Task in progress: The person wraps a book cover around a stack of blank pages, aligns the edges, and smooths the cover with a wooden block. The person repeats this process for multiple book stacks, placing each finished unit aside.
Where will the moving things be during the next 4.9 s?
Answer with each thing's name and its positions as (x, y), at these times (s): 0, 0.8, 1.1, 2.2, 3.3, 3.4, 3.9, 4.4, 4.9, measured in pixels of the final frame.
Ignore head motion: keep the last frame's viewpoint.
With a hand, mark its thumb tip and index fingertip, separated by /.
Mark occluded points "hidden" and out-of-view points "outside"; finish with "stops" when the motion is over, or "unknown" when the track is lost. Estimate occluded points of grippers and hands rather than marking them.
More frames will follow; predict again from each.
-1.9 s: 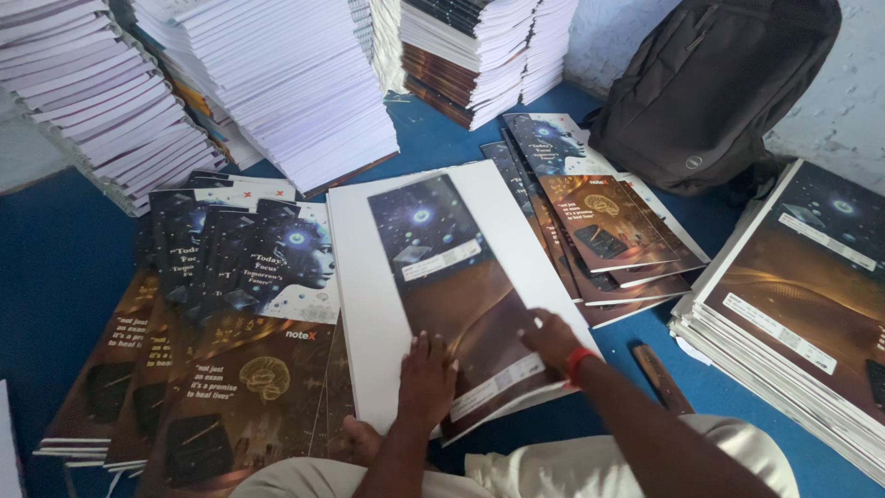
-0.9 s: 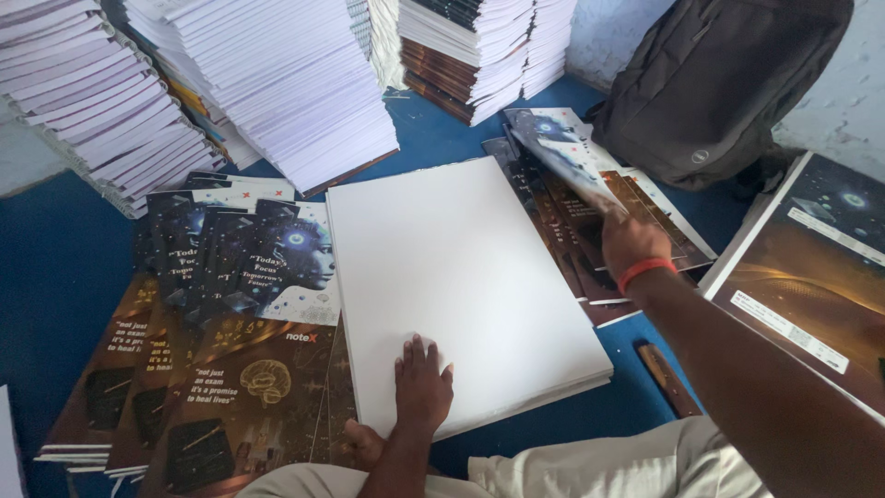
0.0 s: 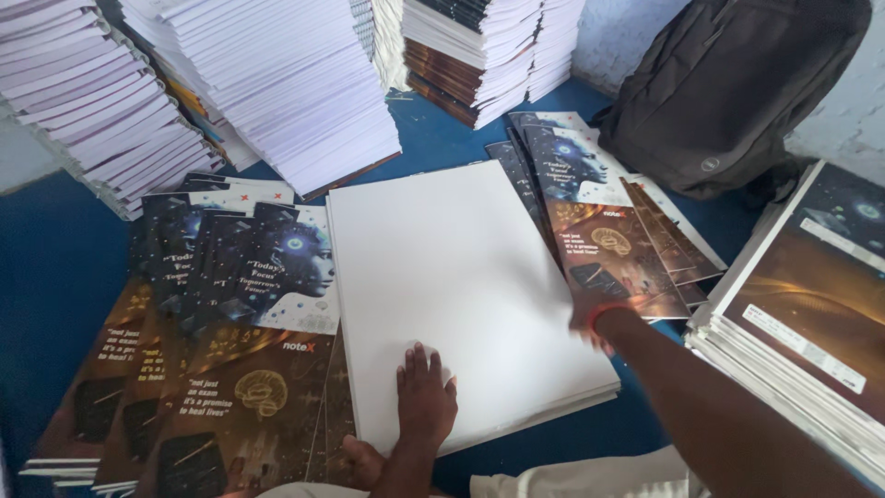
white sheets with blue and brown cover: (462, 296) (462, 296) (462, 296) (460, 299) (456, 294) (452, 294) (452, 290) (478, 274) (478, 282)
left hand: (452, 381)/(432, 352) (441, 378)/(417, 350) (446, 376)/(412, 352) (451, 377)/(424, 352) (462, 381)/(443, 351) (462, 380)/(444, 351) (447, 373)/(432, 346) (419, 356)/(395, 344) (419, 365)/(383, 350)
right hand: (581, 305)/(585, 301) (568, 330)/(573, 321) (576, 329)/(583, 316) (588, 301)/(588, 294) (566, 263)/(562, 247) (556, 265)/(544, 241) (556, 262)/(545, 235) (594, 251)/(595, 224) (606, 249)/(615, 251)

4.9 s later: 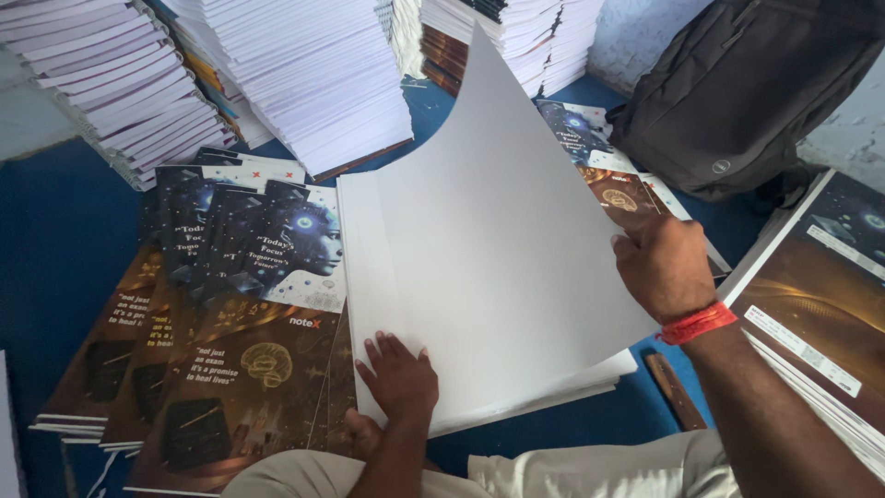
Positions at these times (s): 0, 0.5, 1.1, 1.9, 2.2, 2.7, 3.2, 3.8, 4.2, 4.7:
white sheets with blue and brown cover: (491, 263) (474, 276) (474, 267) (466, 271) (466, 269) (465, 282) (457, 284) stops
left hand: (422, 351)/(386, 334) (439, 356)/(419, 329) (416, 315)/(423, 322) (436, 313)/(435, 324) (434, 319)/(431, 325) (422, 321)/(402, 314) (410, 308)/(388, 302) (409, 310)/(388, 301) (409, 308)/(389, 300) (394, 309)/(387, 301)
right hand: (618, 239)/(626, 241) (565, 266)/(559, 232) (449, 358)/(449, 321) (452, 329)/(443, 311) (461, 275)/(459, 231) (446, 286)/(454, 233) (433, 294)/(443, 245) stops

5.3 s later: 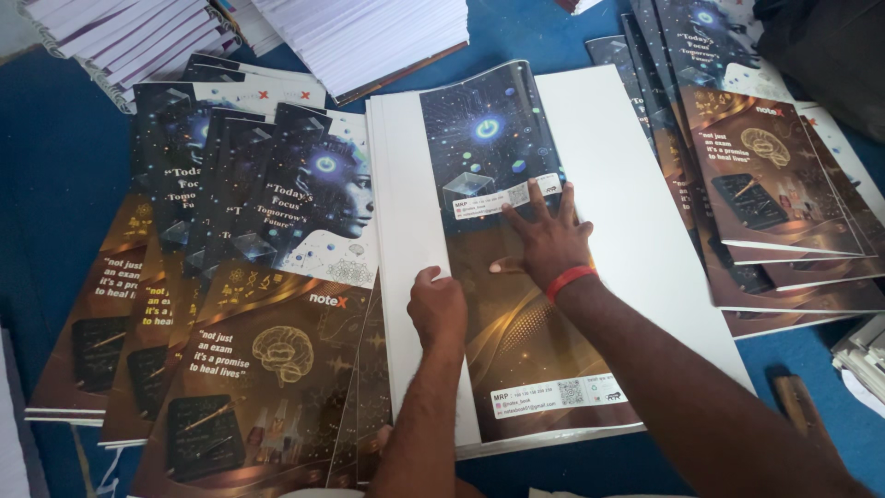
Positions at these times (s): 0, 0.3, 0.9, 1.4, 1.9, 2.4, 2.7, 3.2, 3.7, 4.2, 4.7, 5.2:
brown wooden block: (806, 421) (806, 421) (806, 421) (806, 421) (806, 421) (806, 421) (806, 421) (788, 415) (793, 394) (670, 338) (584, 255) (551, 214)
left hand: (445, 281)/(437, 269) (460, 283)/(440, 266) (486, 301)/(485, 266) (488, 290)/(483, 258) (494, 301)/(489, 256) (492, 296)/(485, 254) (494, 294)/(488, 253) (494, 293)/(489, 253) (492, 296)/(487, 255) (491, 298)/(485, 257) (502, 300)/(480, 256) (491, 301)/(483, 257)
right hand: (491, 273)/(505, 205) (491, 273)/(503, 207) (490, 270)/(504, 207) (492, 272)/(502, 208) (538, 306)/(532, 255) (591, 355)/(580, 313) (655, 378)/(636, 351) (772, 413)/(796, 382) (770, 374)/(802, 368) (646, 343)/(626, 315) (553, 289)/(520, 261) (530, 237)/(514, 220)

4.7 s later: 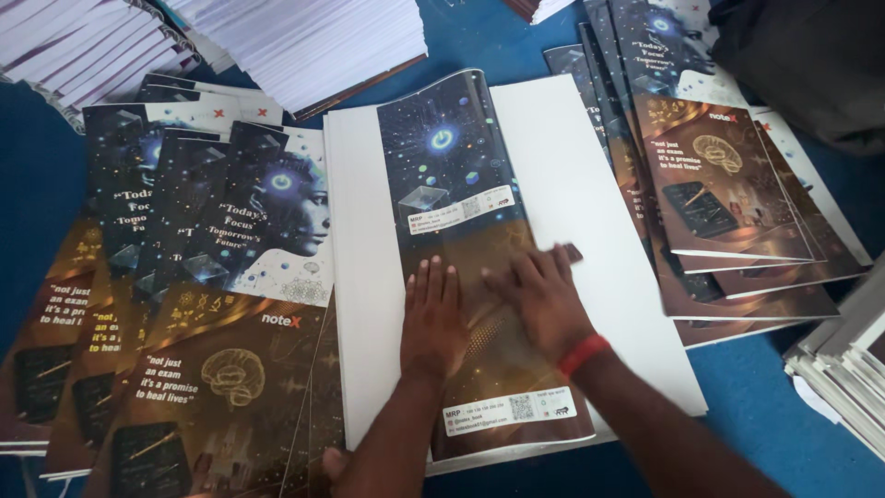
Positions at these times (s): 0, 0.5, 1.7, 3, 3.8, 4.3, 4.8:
brown wooden block: (534, 267) (508, 226) (526, 266) (543, 309) (560, 356) (568, 390) (576, 410)
right hand: (516, 299)/(484, 271) (496, 247)/(481, 230) (520, 283)/(497, 266) (528, 331)/(512, 309) (565, 380)/(525, 352) (564, 408)/(528, 379) (584, 416)/(541, 402)

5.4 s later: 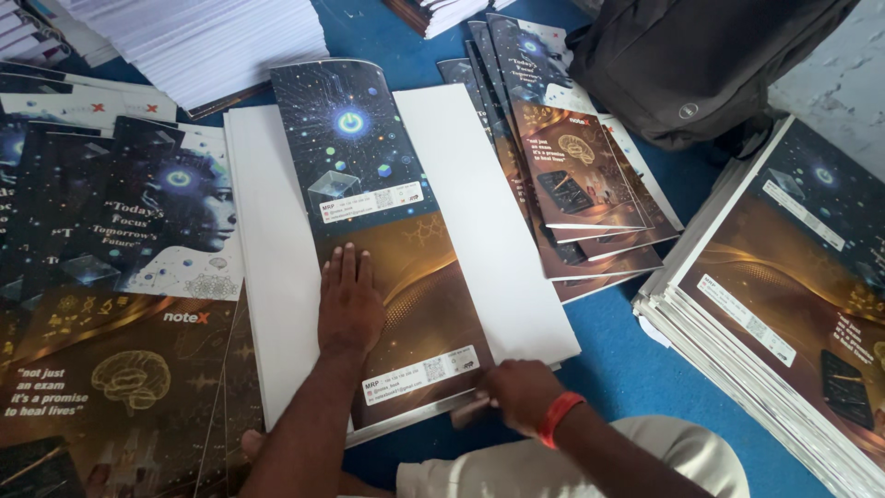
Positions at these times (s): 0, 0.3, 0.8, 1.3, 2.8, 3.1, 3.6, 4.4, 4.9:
white sheets with blue and brown cover: (382, 237) (381, 236) (387, 243) (385, 251) (389, 249) stops
brown wooden block: (495, 397) (466, 324) (460, 318) (453, 294) (435, 218) (431, 208) (430, 196) (423, 171) (420, 162)
left hand: (370, 288)/(362, 251) (370, 287)/(363, 250) (373, 296)/(367, 260) (383, 295)/(368, 272) (386, 301)/(369, 263) stops
right hand: (504, 396)/(480, 396) (481, 358)/(458, 331) (454, 374)/(446, 324) (447, 346)/(438, 298) (426, 267)/(420, 221) (424, 259)/(419, 212) (422, 246)/(416, 201) (415, 216)/(411, 173) (409, 205)/(406, 164)

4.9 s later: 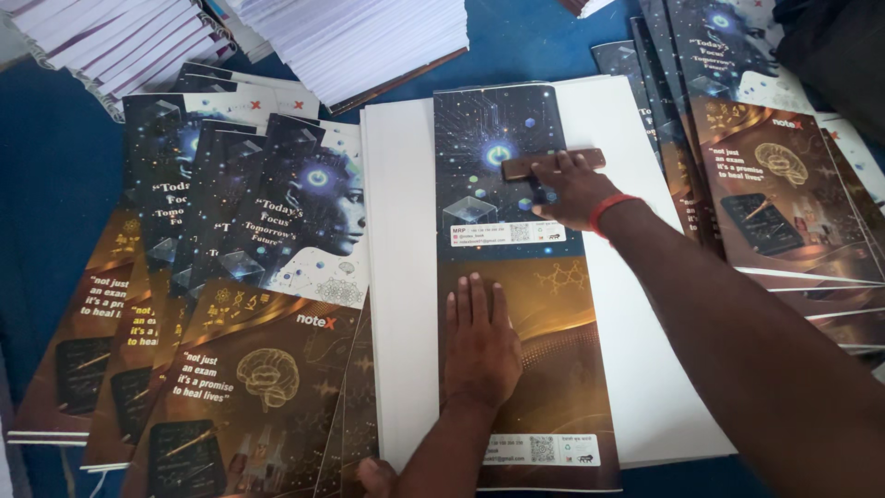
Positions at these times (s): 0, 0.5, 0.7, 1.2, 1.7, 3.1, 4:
brown wooden block: (553, 165) (552, 151) (551, 146) (550, 134) (550, 128) (550, 106) (609, 164)
right hand: (535, 214)/(536, 166) (534, 198)/(535, 153) (533, 194)/(534, 149) (531, 181)/(533, 136) (531, 172)/(532, 128) (535, 143)/(538, 105) (567, 176)/(598, 158)

